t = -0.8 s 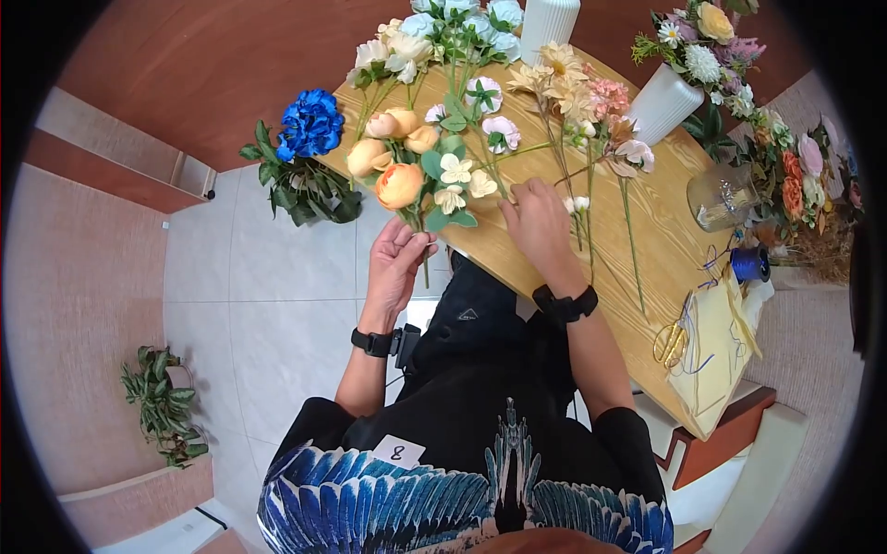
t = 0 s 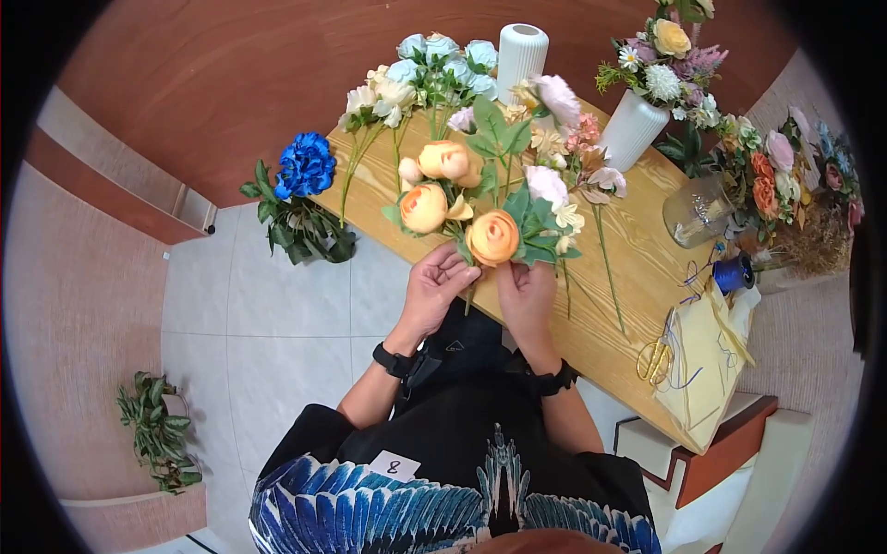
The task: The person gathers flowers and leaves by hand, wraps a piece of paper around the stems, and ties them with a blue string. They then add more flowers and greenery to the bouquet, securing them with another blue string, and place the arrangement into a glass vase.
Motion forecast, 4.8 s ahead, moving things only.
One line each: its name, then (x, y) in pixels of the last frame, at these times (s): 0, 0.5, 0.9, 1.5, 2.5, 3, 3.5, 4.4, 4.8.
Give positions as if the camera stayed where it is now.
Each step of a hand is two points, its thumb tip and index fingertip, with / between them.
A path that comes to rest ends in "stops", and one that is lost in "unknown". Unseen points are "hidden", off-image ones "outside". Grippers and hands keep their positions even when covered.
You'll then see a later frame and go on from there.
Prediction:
peach ranunculus bouquet: (468, 208) (498, 198) (502, 200) (521, 193) (530, 200) (517, 207) (484, 215) (499, 206) (498, 221)
pink peony stem with leaves: (527, 152) (546, 137) (524, 144) (563, 136) (567, 155) (533, 163) (471, 162) (518, 169) (528, 199)
left hand: (473, 270)/(470, 252) (510, 268)/(510, 241) (517, 268)/(515, 238) (522, 271)/(520, 235) (523, 276)/(525, 246) (516, 279)/(520, 251) (489, 275)/(496, 265) (496, 271)/(500, 245) (489, 272)/(494, 249)
right hand: (503, 259)/(509, 253) (532, 254)/(538, 251) (539, 257)/(536, 252) (545, 246)/(542, 231) (541, 256)/(537, 242) (531, 259)/(530, 246) (499, 265)/(498, 252) (512, 252)/(510, 251) (505, 270)/(508, 257)

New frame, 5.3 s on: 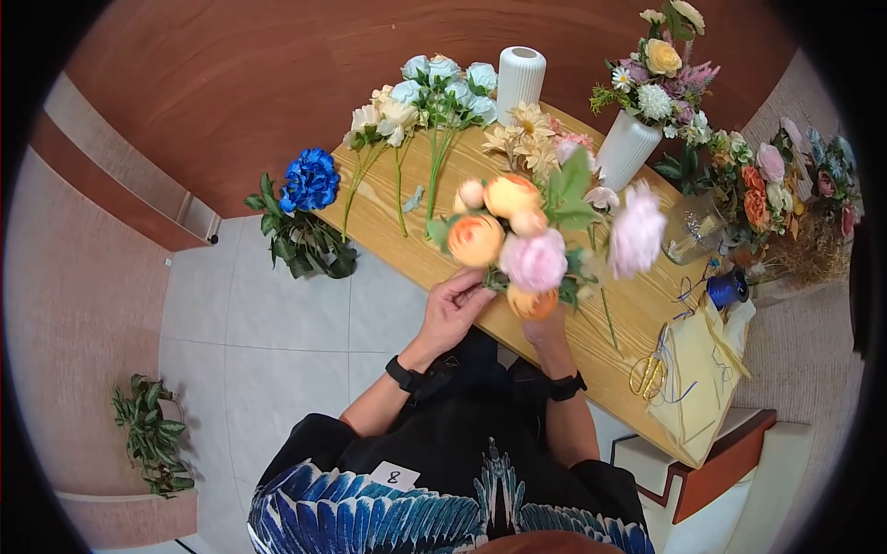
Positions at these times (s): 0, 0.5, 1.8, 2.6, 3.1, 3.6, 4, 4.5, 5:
peach ranunculus bouquet: (510, 247) (506, 217) (485, 198) (470, 198) (463, 192) (466, 200) (465, 201) (449, 202) (464, 205)
pink peony stem with leaves: (564, 233) (527, 177) (512, 164) (498, 163) (508, 157) (538, 164) (541, 173) (542, 187) (553, 197)
left hand: (489, 292)/(494, 275) (494, 286)/(503, 277) (490, 264)/(498, 250) (491, 260)/(499, 253) (482, 254)/(493, 254) (474, 260)/(488, 259) (477, 264)/(489, 262) (472, 261)/(486, 258) (475, 270)/(485, 260)
right hand: (508, 291)/(516, 269) (505, 272)/(504, 261) (488, 288)/(489, 283) (491, 286)/(486, 281) (500, 276)/(497, 273) (503, 231)/(519, 219) (529, 219)/(562, 202) (521, 244)/(545, 217) (522, 248)/(553, 220)

